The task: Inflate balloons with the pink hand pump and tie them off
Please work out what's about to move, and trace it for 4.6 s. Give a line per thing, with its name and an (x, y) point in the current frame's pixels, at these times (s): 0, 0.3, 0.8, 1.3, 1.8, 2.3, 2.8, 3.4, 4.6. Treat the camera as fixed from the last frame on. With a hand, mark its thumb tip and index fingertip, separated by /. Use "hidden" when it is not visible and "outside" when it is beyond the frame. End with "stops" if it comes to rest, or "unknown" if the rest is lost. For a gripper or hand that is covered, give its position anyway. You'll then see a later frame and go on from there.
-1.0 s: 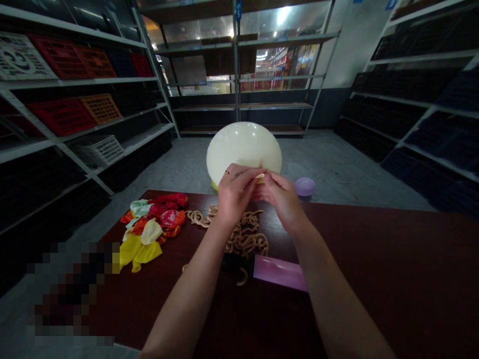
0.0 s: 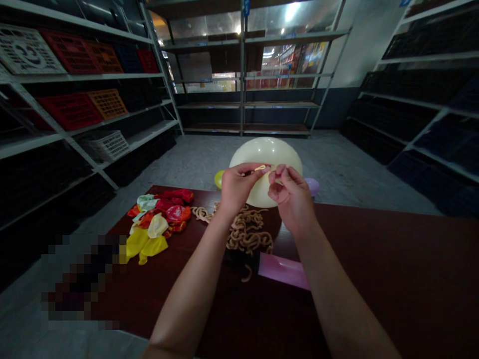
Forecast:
cream inflated balloon: (266, 163) (273, 161) (265, 165) (305, 147) (283, 154) (260, 164) (289, 155) stops
short tan cord: (268, 172) (266, 174) (261, 178) (257, 181) (273, 200) (300, 193) (295, 183) (266, 181) (272, 184)
left hand: (268, 166)/(268, 167) (265, 163)/(263, 164) (268, 166)/(267, 166) (259, 162)/(260, 162) (266, 166)/(269, 167) (296, 196)/(305, 195) (285, 186)/(288, 177) (268, 170)/(263, 176) (279, 170)/(279, 174)
right hand: (281, 167)/(278, 175) (280, 173)/(280, 184) (286, 169)/(282, 178) (248, 192)/(251, 184) (277, 176)/(277, 191) (295, 173)/(303, 186) (292, 170)/(295, 193) (278, 180)/(276, 181) (273, 182)/(269, 183)

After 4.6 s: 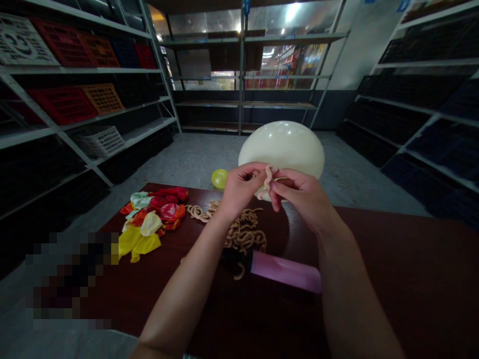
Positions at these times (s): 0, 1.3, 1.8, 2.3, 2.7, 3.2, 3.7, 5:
cream inflated balloon: (282, 153) (275, 146) (263, 150) (265, 142) (273, 151) (273, 142) (266, 126) (303, 127)
short tan cord: (266, 182) (270, 181) (265, 176) (270, 173) (266, 177) (270, 171) (272, 174) (258, 169)
left hand: (273, 169)/(273, 173) (270, 169)/(268, 175) (265, 168)/(263, 175) (270, 172)/(268, 174) (267, 168)/(264, 177) (269, 174)/(273, 155) (274, 172)/(272, 171) (250, 150)/(261, 160)
right hand: (267, 181)/(263, 182) (271, 173)/(268, 176) (270, 174)/(266, 178) (277, 173)/(269, 176) (271, 175)/(265, 173) (275, 167)/(274, 171) (272, 166)/(271, 176) (265, 169)/(263, 177)

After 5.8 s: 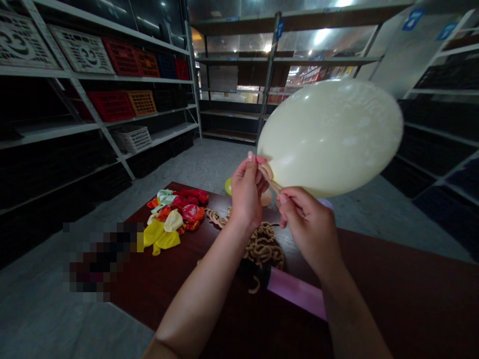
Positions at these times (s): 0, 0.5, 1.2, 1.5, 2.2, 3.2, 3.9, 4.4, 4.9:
cream inflated balloon: (329, 138) (321, 154) (324, 137) (334, 119) (318, 267) stops
pink hand pump: (286, 287) (286, 287) (286, 287) (286, 287) (286, 287) (286, 325) stops
yellow balloon with print: (166, 240) (166, 240) (166, 240) (166, 240) (166, 240) (166, 240) (208, 243) (228, 234) (235, 233)
short tan cord: (269, 179) (275, 182) (290, 181) (299, 187) hidden hidden hidden hidden hidden
left hand: (253, 153)/(268, 159) (264, 151)/(270, 167) (284, 160)/(286, 172) (306, 165)/(303, 175) (275, 212)/(276, 203) (167, 249)/(165, 241) (194, 226)/(203, 226) (234, 245)/(234, 226) (238, 224)/(240, 213)
right hand: (280, 195)/(277, 202) (285, 195)/(282, 206) (298, 193)/(293, 201) (302, 196)/(295, 189) (304, 286)/(301, 267) (287, 322)/(271, 320) (290, 325)/(271, 312) (292, 324)/(274, 317) (290, 319)/(271, 318)

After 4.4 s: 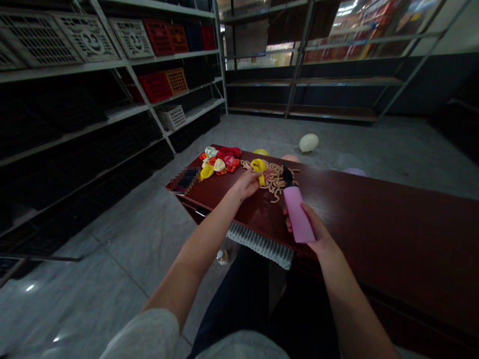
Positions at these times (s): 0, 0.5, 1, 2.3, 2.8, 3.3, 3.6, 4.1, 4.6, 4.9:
pink hand pump: (296, 209) (297, 210) (293, 212) (294, 213) (295, 215) (292, 216) (290, 216) (283, 210) (290, 196) (292, 189)
yellow balloon with print: (259, 168) (264, 167) (263, 152) (268, 164) (269, 169) (266, 169) (266, 167) (261, 156) (235, 151) (221, 117)
left hand: (263, 174)/(263, 163) (266, 161)/(268, 154) (271, 155)/(273, 145) (274, 161)/(279, 165) (278, 169)/(283, 172) (277, 161)/(288, 165) (280, 165)/(287, 167) (274, 153)/(285, 160) (251, 142)/(260, 141) (239, 126)/(247, 128)
right hand: (298, 203)/(288, 206) (298, 203)/(286, 208) (295, 205)/(283, 217) (295, 204)/(284, 214) (296, 205)/(285, 217) (294, 207)/(285, 215) (291, 208)/(283, 212) (275, 214)/(277, 208) (295, 209)/(300, 196) (298, 201)/(303, 190)

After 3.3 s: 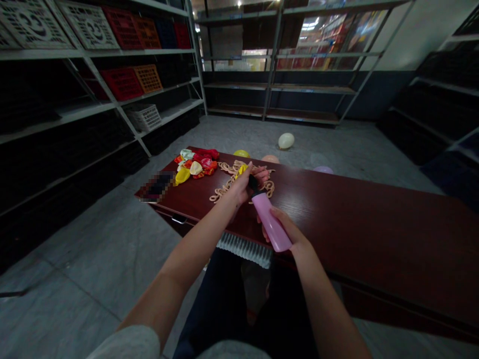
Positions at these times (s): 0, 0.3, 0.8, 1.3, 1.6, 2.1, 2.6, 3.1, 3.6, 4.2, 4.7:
pink hand pump: (268, 216) (265, 217) (260, 211) (266, 196) (267, 190) (283, 184) (276, 185) (266, 191) (279, 186) (273, 187) (262, 191)
yellow balloon with print: (242, 171) (242, 169) (236, 159) (210, 154) (192, 118) (248, 117) (240, 137) (187, 140) (206, 120) (231, 142) (178, 139)
left hand: (252, 162)/(263, 166) (254, 166)/(261, 169) (248, 155)/(259, 161) (226, 144)/(234, 143) (212, 128)/(221, 130) (260, 123)/(264, 141) (253, 138)/(259, 156) (200, 134)/(212, 149) (224, 119)/(230, 137) (244, 143)/(251, 160) (197, 136)/(204, 148)
right hand: (268, 207)/(261, 216) (266, 209)/(260, 213) (251, 216)/(254, 209) (271, 209)/(275, 195) (273, 201)/(277, 189) (281, 194)/(287, 186) (277, 196)/(283, 187) (272, 201)/(275, 190) (279, 196)/(284, 186) (275, 197)/(280, 187) (268, 201)/(273, 189)

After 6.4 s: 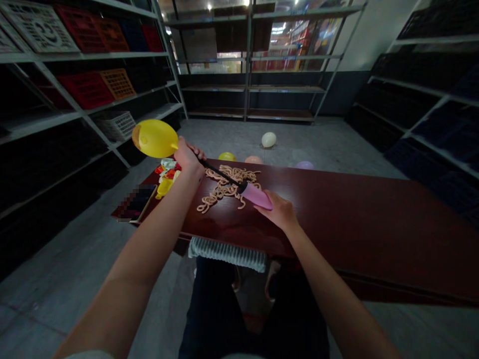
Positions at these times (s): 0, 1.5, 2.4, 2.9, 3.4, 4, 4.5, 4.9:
pink hand pump: (254, 195) (251, 196) (266, 186) (252, 197) (263, 189) (261, 188) (250, 195) (256, 193)
yellow balloon with print: (156, 139) (161, 151) (219, 139) (178, 163) (168, 108) (212, 145) (167, 160) (148, 135)
left hand: (182, 135)/(189, 149) (187, 150)/(189, 159) (241, 142)/(247, 159) (204, 161)/(209, 169) (198, 114)/(207, 131) (232, 145)/(240, 163) (196, 156)/(202, 166) (181, 134)/(190, 147)
right hand: (257, 205)/(262, 192) (255, 206)/(259, 192) (264, 197)/(271, 189) (257, 206)/(261, 194) (262, 199)/(269, 190) (260, 199)/(267, 189) (255, 205)/(260, 191) (257, 204)/(263, 192)

